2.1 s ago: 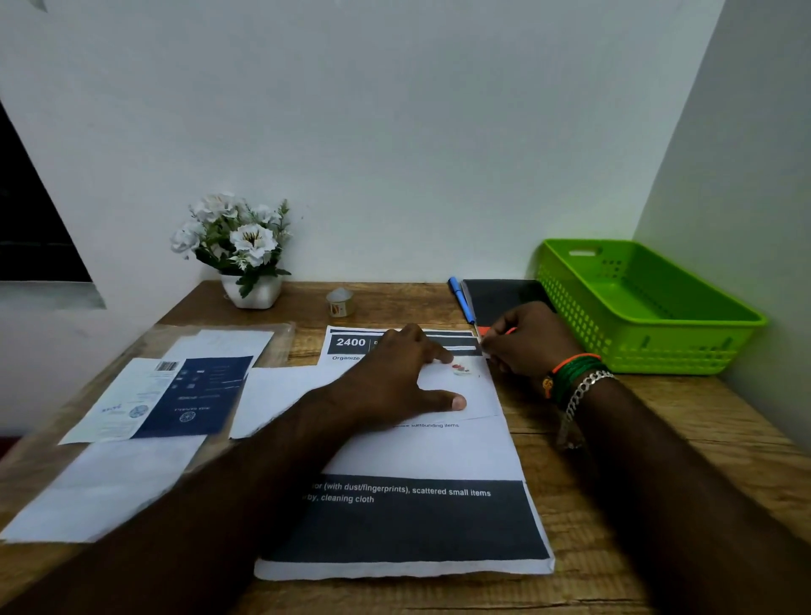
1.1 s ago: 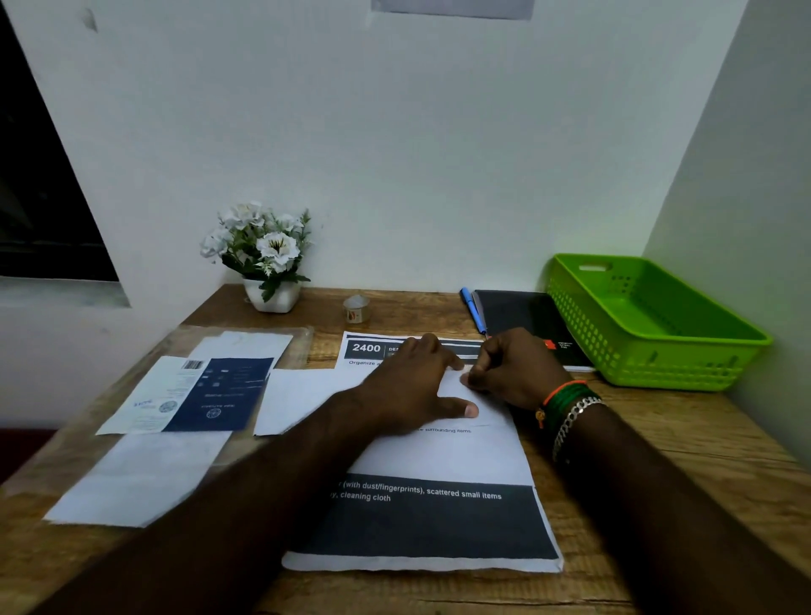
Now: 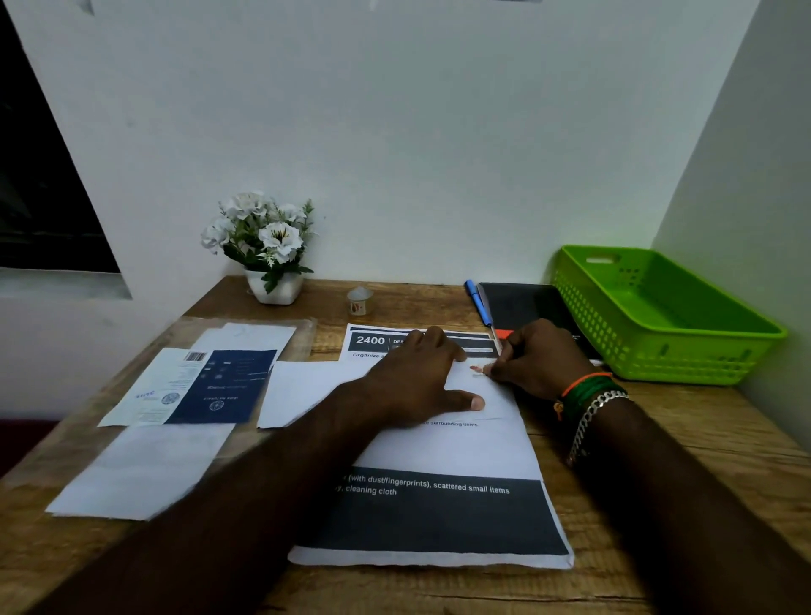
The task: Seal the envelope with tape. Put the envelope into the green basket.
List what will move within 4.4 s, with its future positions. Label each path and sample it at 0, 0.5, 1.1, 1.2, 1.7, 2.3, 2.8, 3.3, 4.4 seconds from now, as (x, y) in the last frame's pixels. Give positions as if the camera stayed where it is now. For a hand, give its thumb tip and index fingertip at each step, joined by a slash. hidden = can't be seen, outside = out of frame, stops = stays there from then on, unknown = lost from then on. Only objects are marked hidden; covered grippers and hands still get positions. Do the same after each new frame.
white envelope with stamp: (390, 392) (390, 390) (390, 389) (390, 389) (404, 392) (391, 382) (527, 315) (729, 328) (682, 317)
left hand: (481, 400)/(463, 353) (480, 401)/(464, 353) (481, 400)/(473, 353) (480, 399)/(472, 352) (465, 371)/(451, 315) (290, 365)/(273, 334) (413, 255)/(398, 247) (683, 351)/(661, 307) (553, 358)/(556, 323)
right hand: (489, 372)/(503, 376) (474, 374)/(489, 380) (478, 369)/(493, 375) (477, 374)/(493, 377) (500, 328)/(509, 351) (483, 385)/(504, 374) (685, 358)/(708, 355) outside (638, 342)/(636, 338)

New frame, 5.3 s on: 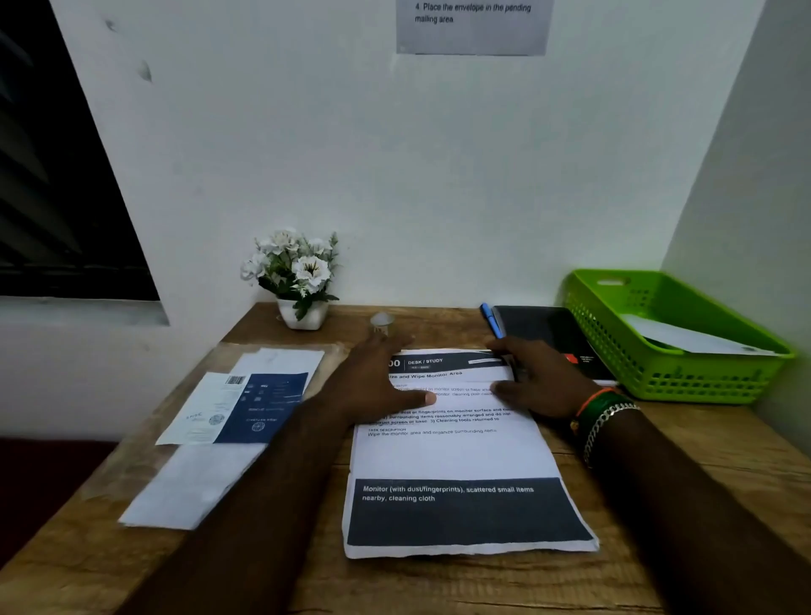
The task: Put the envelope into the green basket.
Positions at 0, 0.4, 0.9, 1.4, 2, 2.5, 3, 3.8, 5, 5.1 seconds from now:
printed document numbered 2400: (454, 434) (459, 433) (458, 452) (460, 451) (457, 451) (466, 451) (472, 436) (451, 416) (453, 426) (453, 426)
left hand: (434, 396)/(412, 335) (439, 392)/(426, 319) (444, 393)/(440, 386) (413, 392)/(402, 391) (461, 401)/(443, 376) (466, 396)/(453, 367) (404, 348)/(397, 353) (396, 331)/(392, 339) (395, 381)/(389, 386) (397, 376)/(392, 378)
right hand: (496, 391)/(489, 348) (500, 383)/(490, 324) (463, 394)/(460, 392) (490, 391)/(486, 389) (479, 391)/(488, 391) (468, 379)/(478, 377) (485, 362)/(491, 359) (504, 343)/(509, 343) (475, 402)/(477, 394) (478, 402)/(481, 392)

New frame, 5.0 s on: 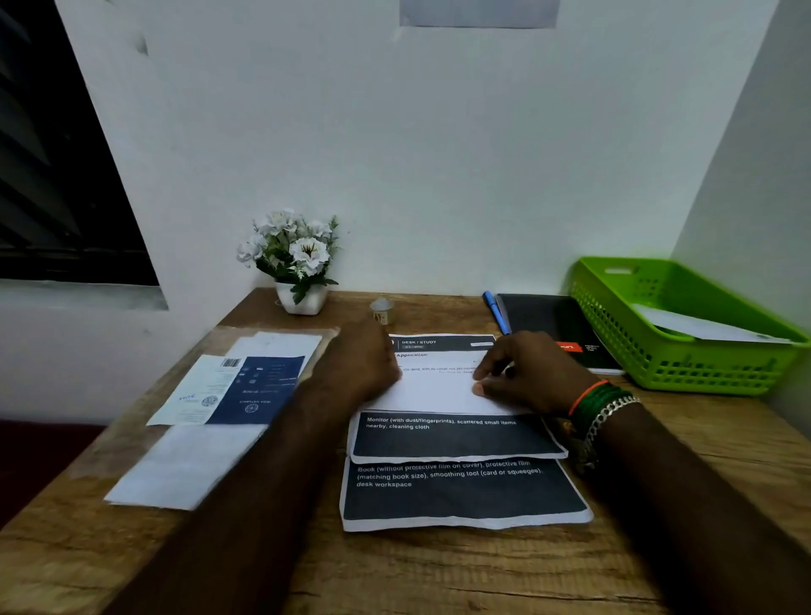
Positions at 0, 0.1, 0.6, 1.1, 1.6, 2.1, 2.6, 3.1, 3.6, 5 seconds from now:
printed document numbered 2400: (450, 408) (450, 409) (449, 409) (451, 409) (452, 410) (451, 411) (452, 393) (455, 385) (443, 365) (439, 380)
left hand: (393, 366)/(387, 372) (395, 361)/(390, 363) (414, 368)/(389, 356) (436, 389)/(390, 357) (432, 389)/(395, 364) (430, 387)/(398, 359) (459, 340)/(454, 348) (413, 338)/(405, 341) (400, 325)/(395, 324) (415, 377)/(390, 361)
right hand: (475, 389)/(476, 380) (477, 388)/(481, 378) (477, 390)/(481, 379) (492, 379)/(506, 377) (479, 380)/(489, 372) (478, 382)/(483, 370) (476, 352)/(482, 347) (489, 346)/(496, 341) (512, 334)/(518, 330) (471, 377)/(467, 367)

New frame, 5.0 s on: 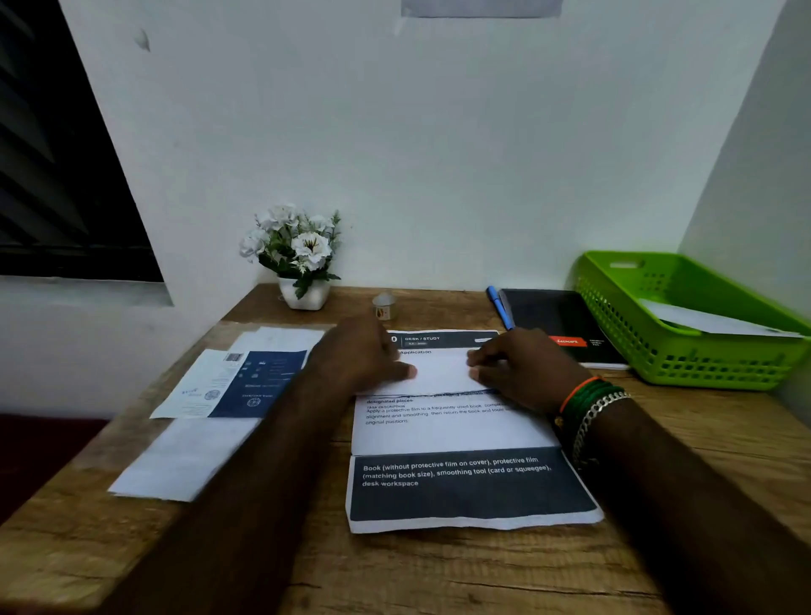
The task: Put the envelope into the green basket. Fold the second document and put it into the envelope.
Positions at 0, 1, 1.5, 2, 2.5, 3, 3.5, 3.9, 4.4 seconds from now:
printed document numbered 2400: (441, 374) (452, 375) (454, 357) (454, 376) (444, 379) (453, 381) stops
plain white envelope: (204, 437) (204, 437) (204, 437) (204, 437) (204, 437) (209, 442) (170, 453) (102, 419) (226, 309)
left hand: (417, 372)/(392, 356) (467, 335)/(454, 337) (421, 325)/(409, 333) (408, 356)/(404, 357) (413, 366)/(409, 354) (137, 439)/(185, 429) (129, 430)/(179, 428) (90, 451)/(22, 349) (353, 332)/(260, 138)
right hand: (473, 372)/(470, 362) (468, 343)/(471, 346) (494, 332)/(496, 335) (507, 358)/(512, 357) (499, 368)/(498, 376) (273, 489)/(248, 472) (187, 484)/(203, 475) (173, 369)/(185, 399) (400, 223)/(381, 204)

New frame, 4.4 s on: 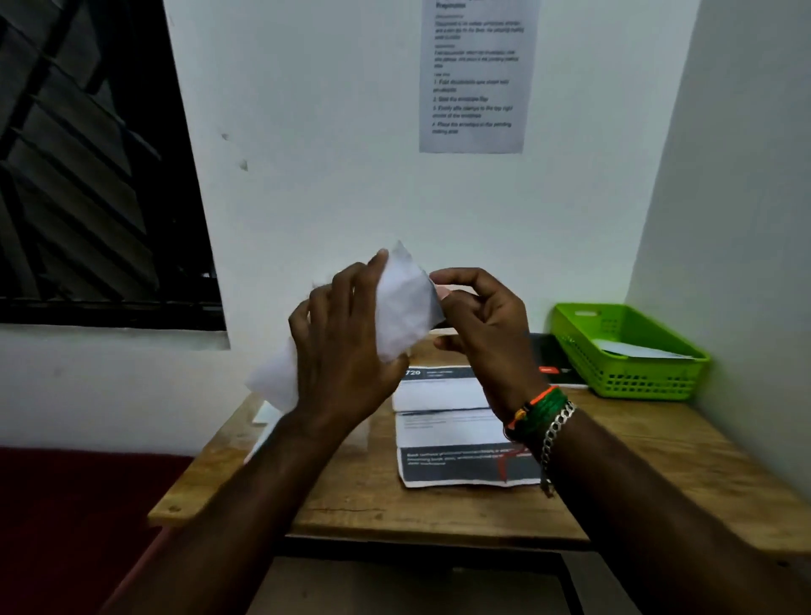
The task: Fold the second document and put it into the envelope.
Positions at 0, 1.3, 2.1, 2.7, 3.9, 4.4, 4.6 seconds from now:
printed document numbered 2400: (446, 393) (446, 393) (446, 393) (446, 393) (509, 333) (499, 360) (494, 361)
plain white envelope: (361, 332) (391, 379) (390, 382) (392, 378) (367, 368) (394, 377) (394, 377)
left hand: (413, 347)/(377, 256) (442, 395)/(450, 325) (446, 396)/(450, 327) (461, 400)/(453, 327) (438, 376)/(416, 305) (468, 402)/(457, 327) (467, 398)/(458, 325)
right hand: (442, 293)/(433, 284) (467, 372)/(474, 356) (475, 370)/(476, 357) (484, 355)/(483, 349) (540, 334)/(543, 331) (514, 346)/(510, 340) (508, 340)/(508, 328)

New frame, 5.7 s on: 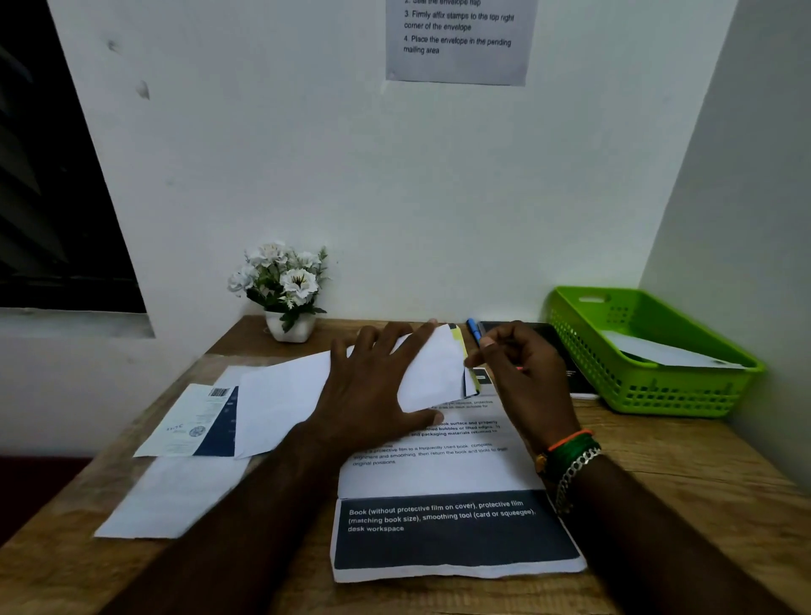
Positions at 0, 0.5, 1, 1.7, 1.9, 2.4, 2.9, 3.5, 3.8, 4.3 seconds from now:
plain white envelope: (351, 389) (350, 391) (355, 391) (366, 360) (439, 320) (450, 342) (420, 335) (423, 316) (419, 364) (408, 391)
left hand: (445, 413)/(428, 314) (449, 418)/(432, 320) (452, 418)/(441, 357) (465, 390)/(439, 328) (463, 365)/(439, 319) (422, 320)/(423, 340) (393, 311)/(389, 329) (318, 285)/(338, 281) (323, 340)/(325, 350) (324, 391)/(315, 370)
right hand: (487, 339)/(485, 347) (461, 354)/(465, 350) (461, 367)/(472, 355) (472, 342)/(478, 353) (535, 302)/(542, 312) (462, 345)/(471, 344) (423, 387)/(431, 347) (517, 334)/(505, 338) (506, 369)/(513, 360) (492, 396)/(499, 388)

